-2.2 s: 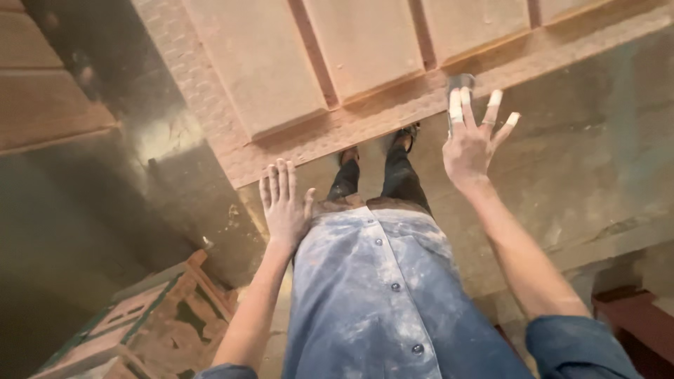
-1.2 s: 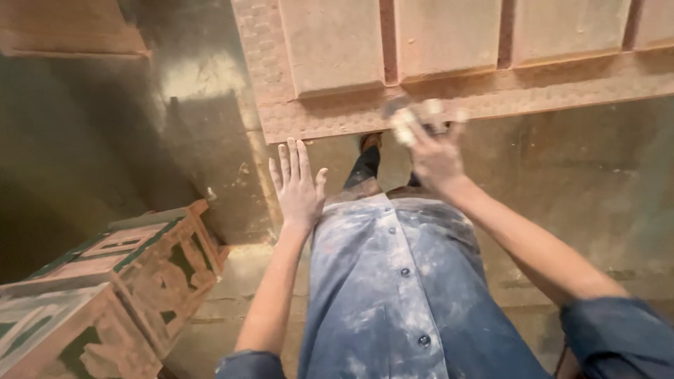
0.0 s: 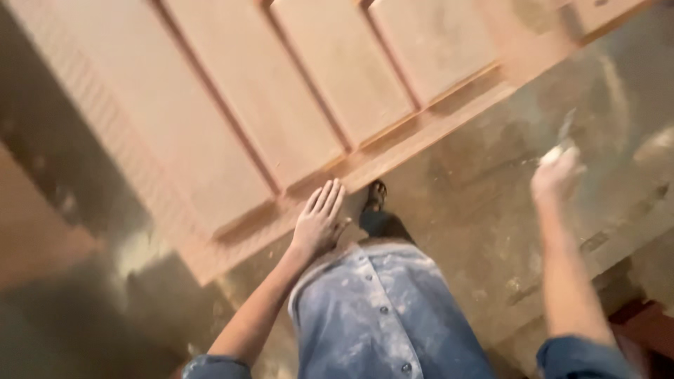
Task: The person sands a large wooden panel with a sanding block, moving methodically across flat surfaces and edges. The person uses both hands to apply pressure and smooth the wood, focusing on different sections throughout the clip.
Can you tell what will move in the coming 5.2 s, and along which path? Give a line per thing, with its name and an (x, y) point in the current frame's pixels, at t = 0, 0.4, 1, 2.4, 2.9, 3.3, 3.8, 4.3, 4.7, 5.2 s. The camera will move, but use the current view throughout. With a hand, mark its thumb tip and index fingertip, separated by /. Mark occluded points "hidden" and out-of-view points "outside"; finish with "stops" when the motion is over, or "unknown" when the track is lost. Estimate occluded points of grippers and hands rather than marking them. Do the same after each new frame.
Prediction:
folded grey sandpaper pad: (564, 132) (517, 223) (576, 112) (634, 11) (637, 10) (625, 19) (625, 19) outside (641, 13) (643, 10)
left hand: (348, 222)/(339, 189) (442, 159)/(447, 121) (551, 95)/(550, 64) outside outside outside outside outside outside outside
right hand: (558, 150)/(562, 145) (509, 222)/(502, 225) (570, 123)/(581, 113) (637, 4)/(633, 18) (637, 6)/(628, 24) (627, 11)/(637, 20) (630, 11)/(641, 17) (643, 8)/(645, 15) (627, 22)/(629, 27) (635, 14)/(642, 19)

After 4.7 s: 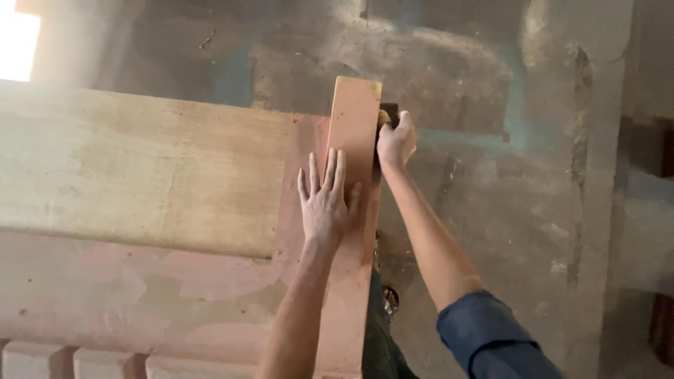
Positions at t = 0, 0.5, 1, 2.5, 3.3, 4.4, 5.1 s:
folded grey sandpaper pad: (389, 116) (386, 126) (380, 154) (380, 148) (382, 125) (378, 199) (370, 308)
right hand: (387, 135)/(394, 132) (384, 136)/(394, 131) (378, 142)/(386, 138) (377, 157)/(386, 156) (382, 134)/(388, 140) (375, 201)/(380, 195) (362, 311)/(374, 302)

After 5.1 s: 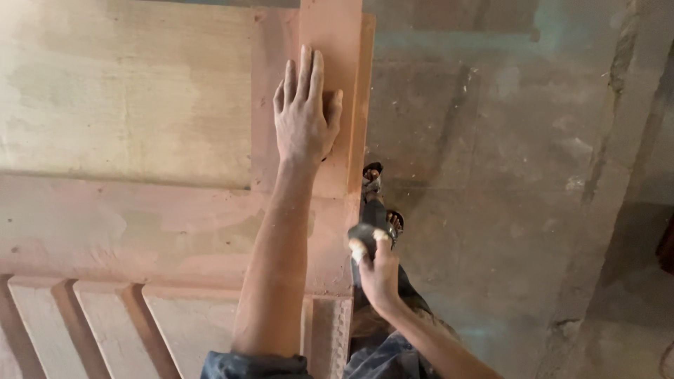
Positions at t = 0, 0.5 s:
folded grey sandpaper pad: (364, 238) (363, 187)
right hand: (355, 241)/(368, 232) (354, 191)/(371, 180)

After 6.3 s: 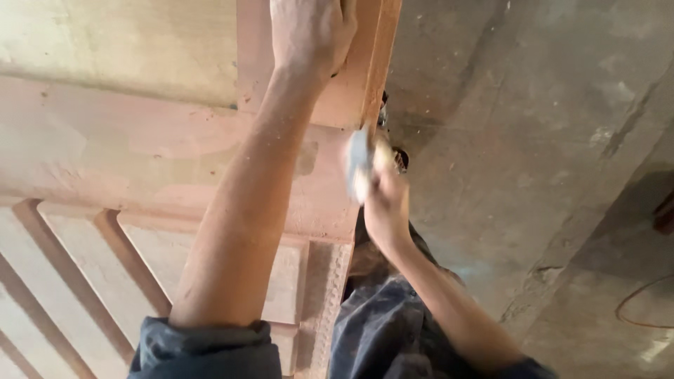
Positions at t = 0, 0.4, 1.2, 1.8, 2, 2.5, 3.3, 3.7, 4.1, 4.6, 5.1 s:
folded grey sandpaper pad: (359, 158) (375, 111) outside outside outside outside outside (325, 77) (321, 77) (332, 83) (313, 81)
right hand: (360, 168)/(371, 135) (366, 150)/(388, 108) outside outside outside outside outside outside outside outside outside

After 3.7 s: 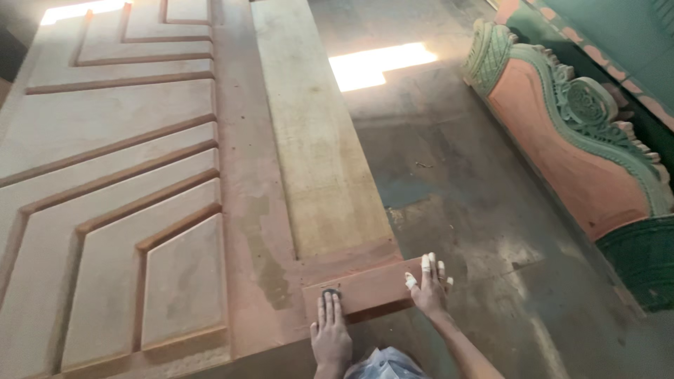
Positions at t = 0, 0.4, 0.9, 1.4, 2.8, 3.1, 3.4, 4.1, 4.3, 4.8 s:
folded grey sandpaper pad: (331, 296) (330, 294) (330, 300) (327, 291) (321, 287) (320, 285) (318, 291) (314, 298) (315, 293) (320, 283)
left hand: (342, 325)/(333, 296) (356, 314)/(333, 292) (356, 319)/(331, 299) (358, 304)/(328, 291) (353, 301)/(331, 284) (344, 290)/(328, 280) (335, 290)/(328, 283) (332, 285)/(326, 281) (336, 285)/(335, 285) (334, 288)/(326, 277)
right hand: (407, 277)/(426, 255) (410, 275)/(427, 250) (420, 260)/(426, 250) stops

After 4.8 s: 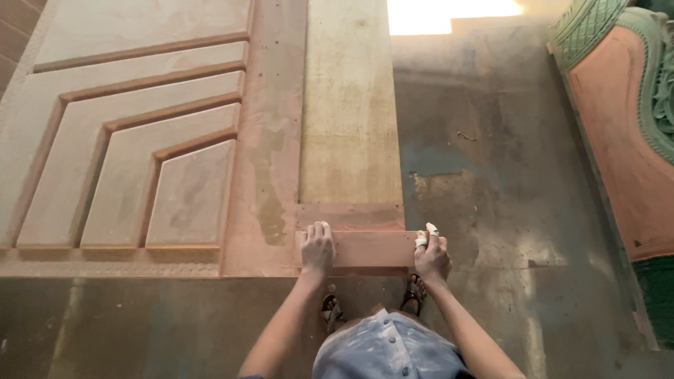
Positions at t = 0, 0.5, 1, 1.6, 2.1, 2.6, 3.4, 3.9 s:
folded grey sandpaper pad: (315, 231) (312, 241) (293, 234) (342, 237) (351, 238) (307, 255) hidden hidden
left hand: (328, 239)/(322, 227) (334, 253)/(315, 232) (330, 244)/(305, 231) (356, 250)/(335, 228) (370, 260)/(353, 233) (328, 279)/(322, 252) (314, 280)/(303, 252) (332, 278)/(325, 249)

